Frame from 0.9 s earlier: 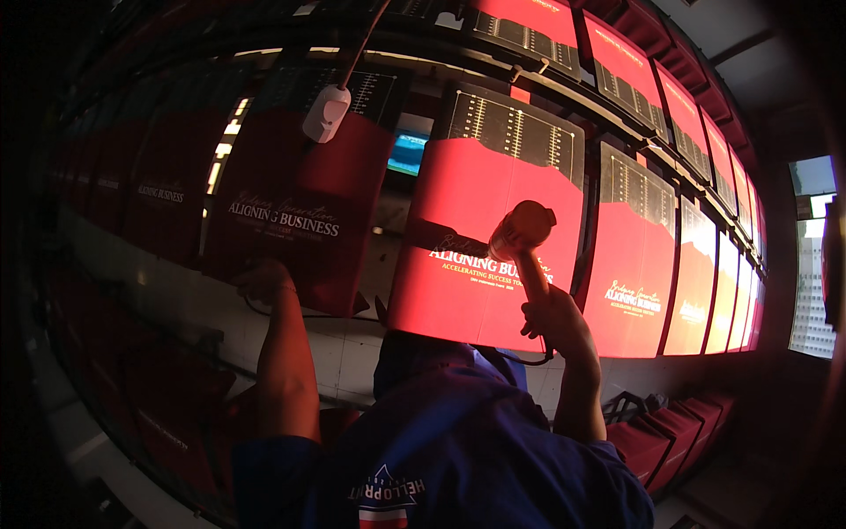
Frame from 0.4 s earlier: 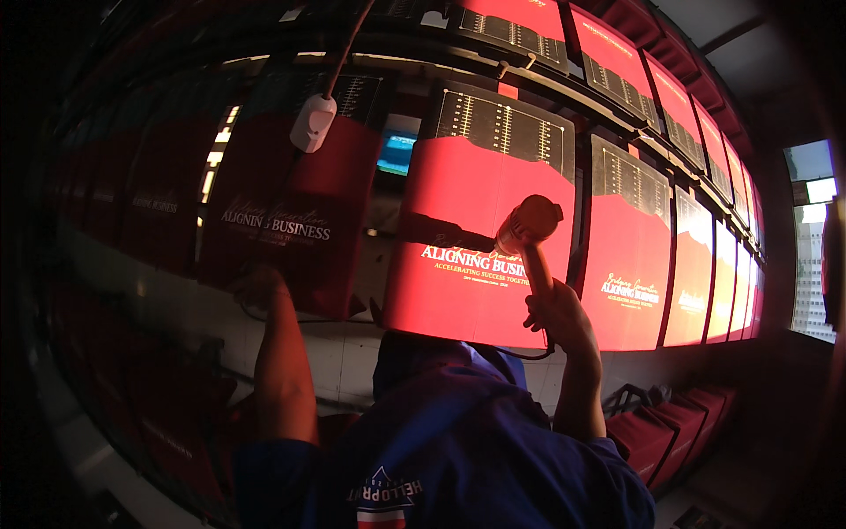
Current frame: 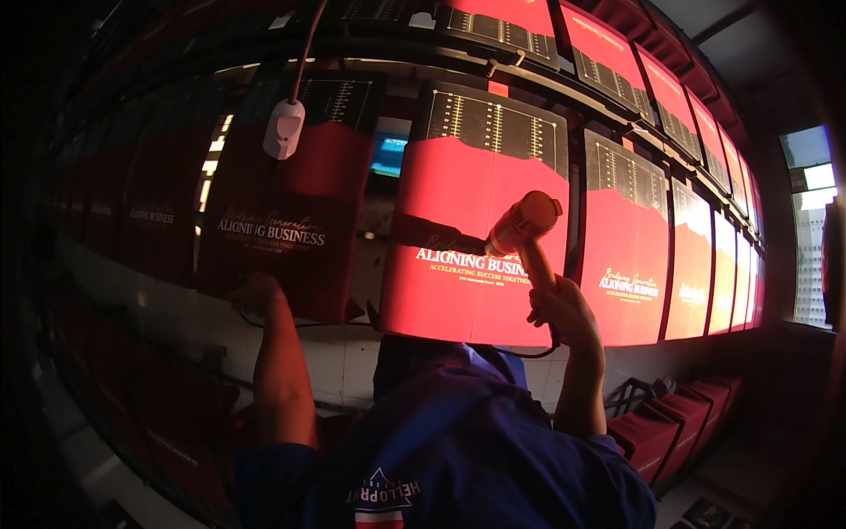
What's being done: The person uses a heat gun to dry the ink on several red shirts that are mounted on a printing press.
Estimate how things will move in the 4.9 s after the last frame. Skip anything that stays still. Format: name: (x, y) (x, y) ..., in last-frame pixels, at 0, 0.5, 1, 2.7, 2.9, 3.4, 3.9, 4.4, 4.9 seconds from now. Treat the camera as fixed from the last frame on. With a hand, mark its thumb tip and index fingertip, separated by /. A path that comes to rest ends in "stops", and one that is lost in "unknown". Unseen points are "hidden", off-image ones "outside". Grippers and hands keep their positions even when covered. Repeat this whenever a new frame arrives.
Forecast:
orange heat gun: (525, 226) (522, 232) (530, 238) (575, 239) (572, 249) (584, 256) (567, 248) (573, 276) (566, 275)
left hand: (244, 273)/(227, 294) (239, 274)/(228, 298) (239, 274)/(229, 299) (185, 273)/(181, 283) (180, 262)/(184, 271) (253, 244)/(231, 232) (442, 250)/(438, 221) (436, 278)/(436, 247) (440, 279)/(442, 247)
right hand: (530, 292)/(531, 294) (528, 300)/(529, 301) (535, 306)/(534, 305) (568, 296)/(561, 297) (560, 307)/(555, 308) (561, 309)/(558, 309) (545, 307)/(542, 309) (548, 332)/(546, 327) (541, 334)/(538, 331)

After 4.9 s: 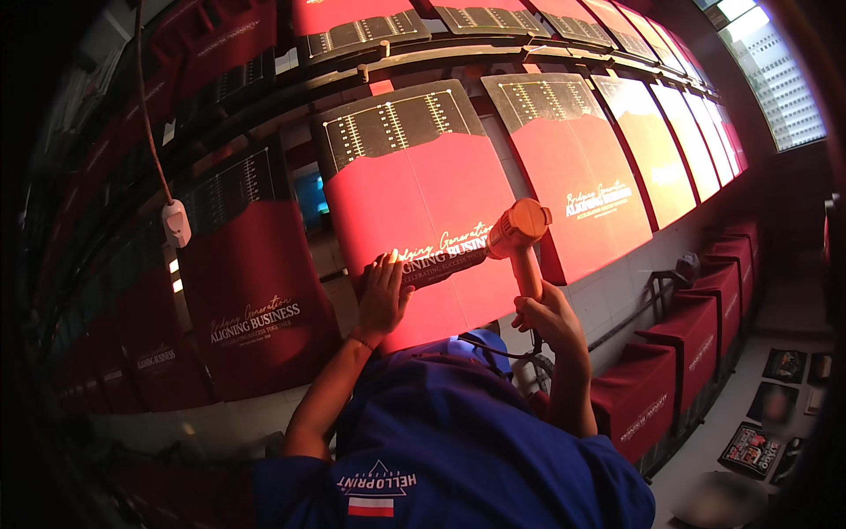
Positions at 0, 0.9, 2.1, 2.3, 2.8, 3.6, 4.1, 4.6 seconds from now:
orange heat gun: (518, 231) (491, 241) (454, 255) (448, 259) (432, 263) (413, 268) (288, 299) (251, 298)
left hand: (412, 289)/(399, 261) (397, 296)/(382, 270) (212, 291)/(195, 282) (212, 314)/(209, 311) (210, 371)/(218, 375) (212, 377)/(218, 380) (166, 423)/(171, 426) (145, 402)/(147, 404)
right hand: (520, 298)/(519, 295) (510, 309)/(505, 305) (463, 325)/(463, 326) (460, 329)/(462, 328) (449, 337)/(448, 329) (439, 340)/(437, 330) (313, 365)/(323, 359) (267, 359)/(275, 361)

